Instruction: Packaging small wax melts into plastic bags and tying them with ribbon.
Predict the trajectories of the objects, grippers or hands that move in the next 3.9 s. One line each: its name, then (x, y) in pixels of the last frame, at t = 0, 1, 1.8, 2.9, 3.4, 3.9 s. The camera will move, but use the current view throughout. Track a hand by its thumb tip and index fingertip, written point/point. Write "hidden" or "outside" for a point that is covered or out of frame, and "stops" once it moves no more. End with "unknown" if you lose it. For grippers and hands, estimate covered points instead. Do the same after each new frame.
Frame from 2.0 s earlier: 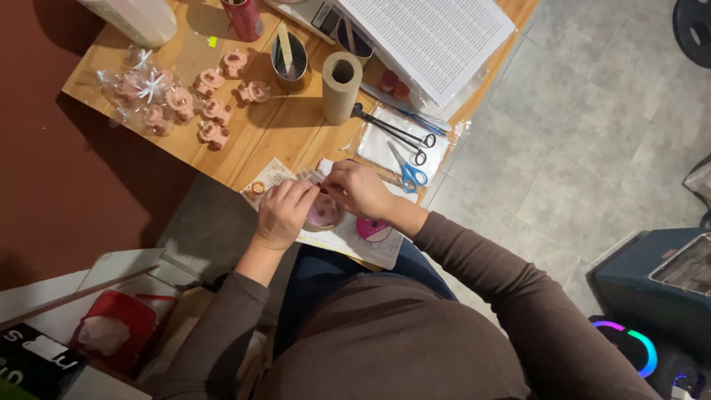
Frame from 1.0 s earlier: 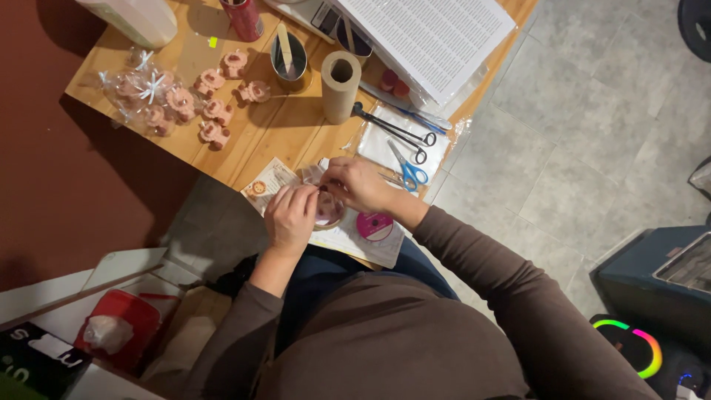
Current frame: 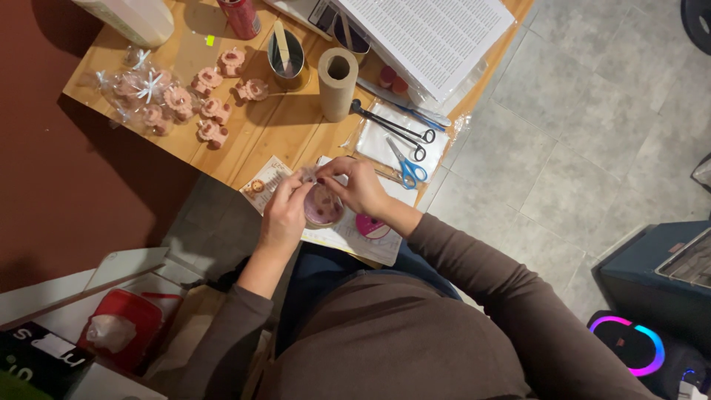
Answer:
left hand: (303, 192)/(310, 183) (296, 196)/(303, 193) (307, 181)/(306, 175) (317, 187)/(315, 173) stops
right hand: (325, 181)/(321, 176) (338, 189)/(326, 180) (335, 190)/(324, 183) (328, 166)/(328, 176) (333, 165)/(328, 165) (334, 173)/(334, 172)

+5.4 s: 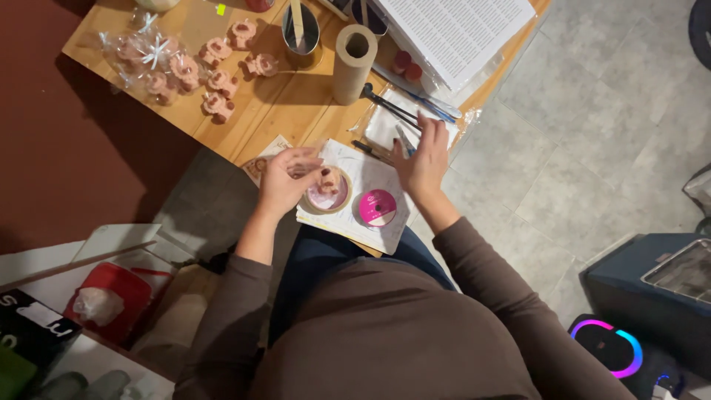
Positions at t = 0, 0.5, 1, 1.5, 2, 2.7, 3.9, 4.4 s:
pink wax melt in clear plastic bag: (327, 180) (330, 176) (329, 180) (329, 176) (328, 175) (335, 158) (339, 167) (347, 169)
left hand: (319, 171)/(314, 153) (315, 167)/(315, 157) (313, 170)/(312, 151) (309, 174)/(311, 158) (305, 177)/(313, 161) (305, 164)/(319, 156) (310, 163)/(334, 154) (323, 170)/(337, 165)
right hand: (399, 140)/(419, 114) (346, 154)/(340, 152) (339, 167)/(342, 167) (348, 177)/(338, 156) (345, 172)/(343, 166) (362, 142)/(349, 140) (359, 144)/(357, 146) (354, 135)/(351, 133)

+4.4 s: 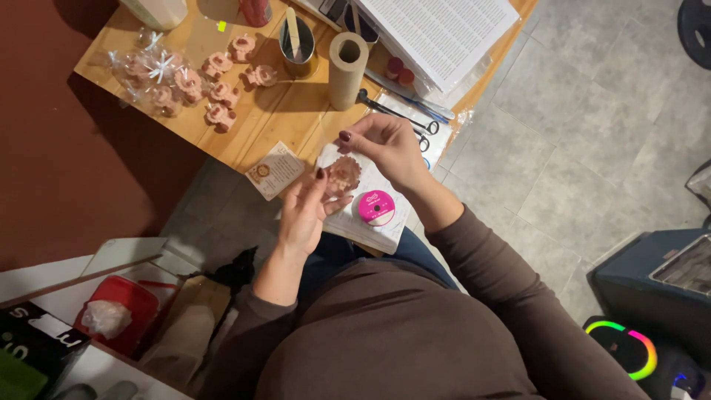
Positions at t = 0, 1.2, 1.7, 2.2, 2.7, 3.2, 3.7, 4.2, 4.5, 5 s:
pink wax melt in clear plastic bag: (342, 173) (331, 168) (348, 176) (325, 171) (325, 192) (330, 195) (331, 197) (332, 182) (332, 189) (331, 197)
left hand: (320, 176)/(333, 171) (308, 151)/(320, 147) (306, 158)/(324, 155) (283, 157)/(308, 152) (304, 169)/(314, 160) (308, 172)/(309, 166) (307, 162)/(295, 140) (321, 182)/(318, 163) (320, 175)/(320, 154) (279, 161)/(284, 153)
right hand: (347, 141)/(344, 139) (351, 142)/(348, 130) (364, 129)/(354, 137) (363, 138)/(357, 133) (334, 171)/(322, 163) (339, 164)/(331, 170) (338, 171)/(333, 179) (342, 159)/(334, 164) (328, 170)/(323, 165) (331, 175)/(325, 178)

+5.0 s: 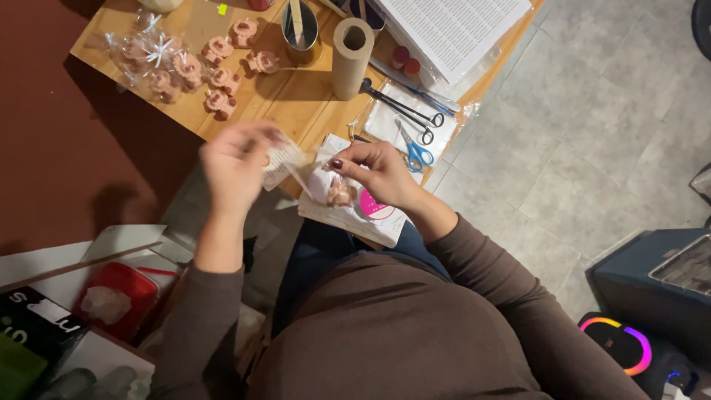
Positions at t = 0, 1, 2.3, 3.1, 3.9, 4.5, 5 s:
pink wax melt in clear plastic bag: (337, 189) (335, 183) (331, 170) (336, 172) stops
thin white ribbon piece: hidden hidden hidden (352, 121) (346, 151) (320, 157) (332, 151)
left hand: (284, 151)/(289, 143) (316, 162)/(321, 156) (319, 154)/(314, 131) (327, 161)/(331, 153) (331, 156)/(328, 143) (300, 165)/(304, 163) (304, 170)/(312, 162)
right hand: (337, 166)/(331, 169) (331, 158)/(326, 158) (407, 124)/(400, 115) (362, 137)/(358, 135) (359, 156)/(357, 153) (359, 146)/(372, 149) (362, 153)/(365, 155)

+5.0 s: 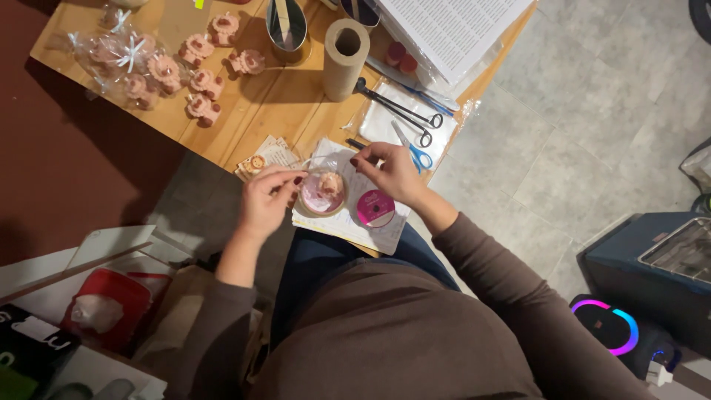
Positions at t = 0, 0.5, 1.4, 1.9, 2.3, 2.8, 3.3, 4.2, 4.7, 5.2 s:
pink wax melt in clear plastic bag: (329, 182) (329, 182) (329, 194) (328, 195) (329, 194) (331, 192) (328, 195) (329, 197) (327, 195) (325, 189)
left hand: (294, 182)/(302, 173) (302, 187)/(306, 176) (317, 181)/(309, 164) (314, 182)/(316, 179) (319, 181)/(319, 175) (317, 181)/(317, 177) (313, 184)/(316, 163) (316, 174)/(314, 171) (313, 180)/(311, 172) (310, 174)/(299, 149)
right hand: (355, 162)/(357, 163) (350, 175)/(344, 169) (335, 178)/(338, 172) (336, 187)/(333, 174) (331, 180)/(327, 172) (335, 180)/(331, 175) (343, 188)/(328, 180) (338, 190)/(327, 178) (333, 187)/(330, 177) (336, 176)/(339, 172)

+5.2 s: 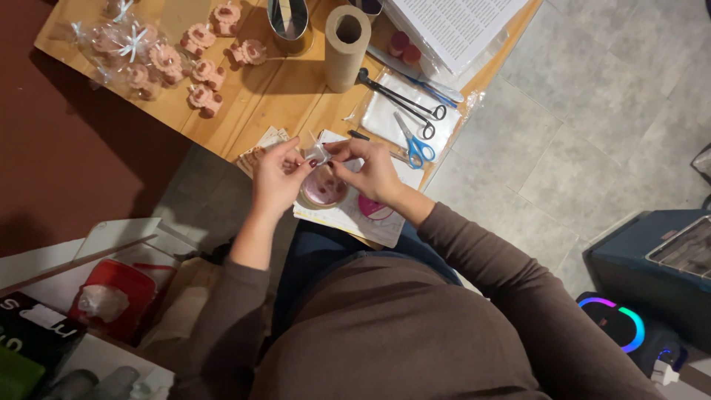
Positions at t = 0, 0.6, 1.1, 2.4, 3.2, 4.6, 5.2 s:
left hand: (311, 165)/(300, 140) (310, 153)/(309, 147) (313, 156)/(314, 151) (313, 155)/(314, 147) (313, 153)/(315, 148) (303, 161)/(295, 156) (322, 159)/(305, 131)
right hand: (337, 167)/(340, 162) (332, 164)/(336, 161) (317, 141)/(310, 130) (314, 139)/(320, 131) (349, 158)/(349, 152) (344, 148)/(339, 132) (311, 151)/(311, 140)

